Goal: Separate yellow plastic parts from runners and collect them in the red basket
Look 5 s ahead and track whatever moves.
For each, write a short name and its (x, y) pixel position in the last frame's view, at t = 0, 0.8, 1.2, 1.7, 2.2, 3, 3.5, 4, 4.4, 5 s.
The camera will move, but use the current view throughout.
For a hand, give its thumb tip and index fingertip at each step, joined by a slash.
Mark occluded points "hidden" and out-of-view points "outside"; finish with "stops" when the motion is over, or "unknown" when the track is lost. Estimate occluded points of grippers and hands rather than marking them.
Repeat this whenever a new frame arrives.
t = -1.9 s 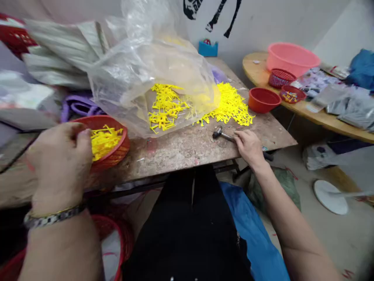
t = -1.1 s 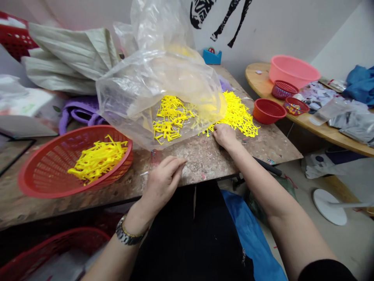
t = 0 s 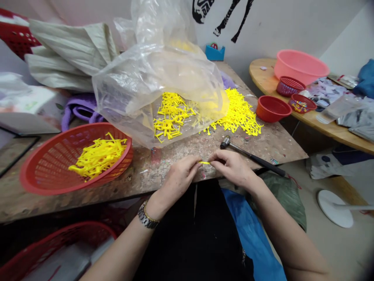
small yellow plastic part: (205, 163) (225, 158) (224, 165) (223, 165) (226, 163) (228, 172) (222, 188) (231, 187) (231, 176) (227, 178)
bent yellow plastic part: hidden hidden hidden hidden (203, 159) (218, 175) (218, 175) (215, 178) (221, 182) (223, 184)
left hand: (199, 163)/(203, 163) (198, 145)/(198, 149) (174, 135)/(175, 137) (174, 129)/(175, 133) (210, 159)/(203, 160) (221, 175)/(216, 172) (217, 173)/(217, 181) (219, 174)/(214, 178) (222, 181)/(220, 188) (224, 184)/(221, 194)
right hand: (213, 162)/(209, 166) (222, 158)/(222, 160) (222, 166)/(220, 166) (222, 167)/(220, 169) (225, 164)/(223, 167) (227, 173)/(225, 177) (224, 188)/(217, 188) (230, 188)/(223, 187) (231, 181)/(224, 182) (230, 184)/(222, 179)

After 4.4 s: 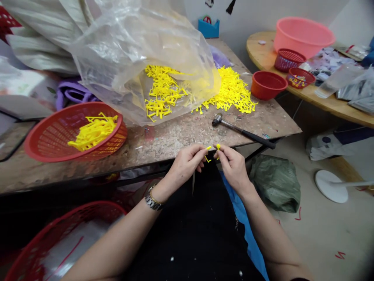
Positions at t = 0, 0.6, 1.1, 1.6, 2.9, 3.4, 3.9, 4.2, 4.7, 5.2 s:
small yellow plastic part: (218, 147) (215, 149) (215, 150) (216, 151) (217, 155) (218, 156) (221, 155) (218, 151) (207, 133) (207, 131)
bent yellow plastic part: (208, 152) (210, 154) (211, 155) (211, 156) (213, 160) (213, 160) (214, 150) (212, 147) (203, 129) (205, 129)
left hand: (209, 151)/(208, 158) (211, 154)/(209, 163) (211, 154)/(210, 164) (211, 155)/(209, 164) (212, 158)/(211, 167) (214, 157)/(213, 164) (212, 157)/(211, 165) (210, 152)/(209, 160) (200, 133)/(197, 141) (201, 130)/(198, 135)
right hand: (218, 151)/(212, 153) (217, 154)/(211, 151) (217, 155)/(210, 152) (218, 156)/(211, 152) (219, 161)/(214, 156) (219, 159)/(215, 158) (221, 154)/(219, 153) (220, 152)/(217, 151) (245, 135)/(245, 132) (245, 136)/(244, 136)

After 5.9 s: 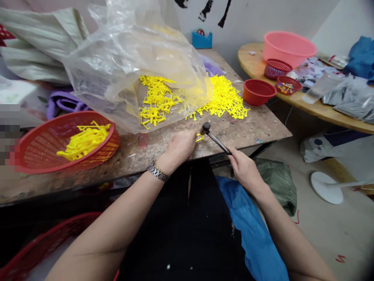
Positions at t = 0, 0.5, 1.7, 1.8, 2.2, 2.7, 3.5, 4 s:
hammer with black handle: (226, 151) (227, 150) (237, 143) (236, 142) stops
small yellow plastic part: (201, 138) (200, 138) (199, 137) (198, 137) (198, 141) (203, 149) hidden hidden
bent yellow plastic part: (198, 135) (198, 135) (195, 133) (194, 133) (192, 135) (198, 143) hidden hidden
left hand: (193, 137)/(192, 140) (193, 137)/(192, 141) (191, 135)/(191, 141) (190, 136)/(189, 144) (190, 141)/(188, 149) (195, 148)/(192, 158) (64, 125)/(66, 121) (154, 120)/(156, 122)
right hand: (230, 156)/(225, 148) (230, 155)/(225, 145) (239, 148)/(236, 139) (238, 147)/(236, 139) (235, 141)/(232, 137) (206, 144)/(201, 148) stops

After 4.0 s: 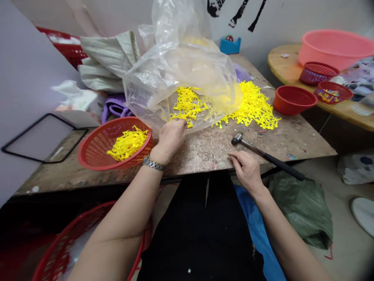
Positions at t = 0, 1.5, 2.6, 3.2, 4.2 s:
bent yellow plastic part: hidden (227, 154) (231, 159) (231, 160) (244, 154)
left hand: (185, 126)/(185, 128) (222, 159)/(223, 162) (230, 157)/(227, 165) (230, 159)/(229, 163) (242, 124)/(241, 127)
right hand: (232, 157)/(227, 155) (232, 153)/(224, 151) (231, 158)/(228, 157) (233, 160)/(230, 160) (247, 154)/(243, 155)

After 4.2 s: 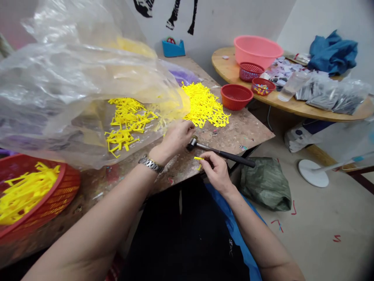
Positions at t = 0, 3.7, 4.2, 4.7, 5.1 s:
bent yellow plastic part: (199, 161) (199, 178) (200, 182) (200, 179) (206, 184)
right hand: (201, 160)/(199, 162) (198, 196)/(200, 179) (199, 199)/(202, 184) (199, 183)/(201, 180) (208, 182)/(206, 182)

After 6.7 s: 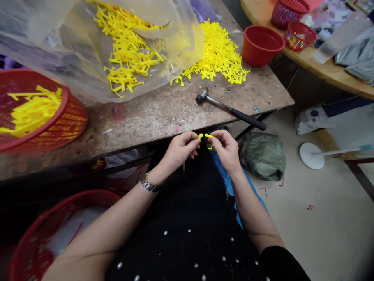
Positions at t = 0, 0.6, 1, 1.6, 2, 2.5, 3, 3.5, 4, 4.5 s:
bent yellow plastic part: (209, 138) (207, 142) (207, 142) (206, 143) (208, 143) (208, 144) stops
small yellow plastic part: (200, 137) (202, 140) (200, 147) (200, 150) (200, 146) (202, 146) (202, 146) (203, 142) stops
left hand: (202, 141)/(200, 144) (205, 144)/(204, 143) (205, 144)/(203, 144) (206, 147)/(203, 146) (206, 145)/(201, 144) (207, 145)/(202, 144) (207, 147)/(203, 147) (202, 146)/(204, 151) (202, 148)/(202, 155) (202, 147)/(201, 155)
right hand: (211, 138)/(210, 137) (209, 141)/(205, 139) (209, 142)/(205, 140) (209, 143)/(204, 141) (211, 142)/(206, 141) (211, 143)/(206, 142) (211, 145)/(206, 144) (211, 146)/(207, 144) stops

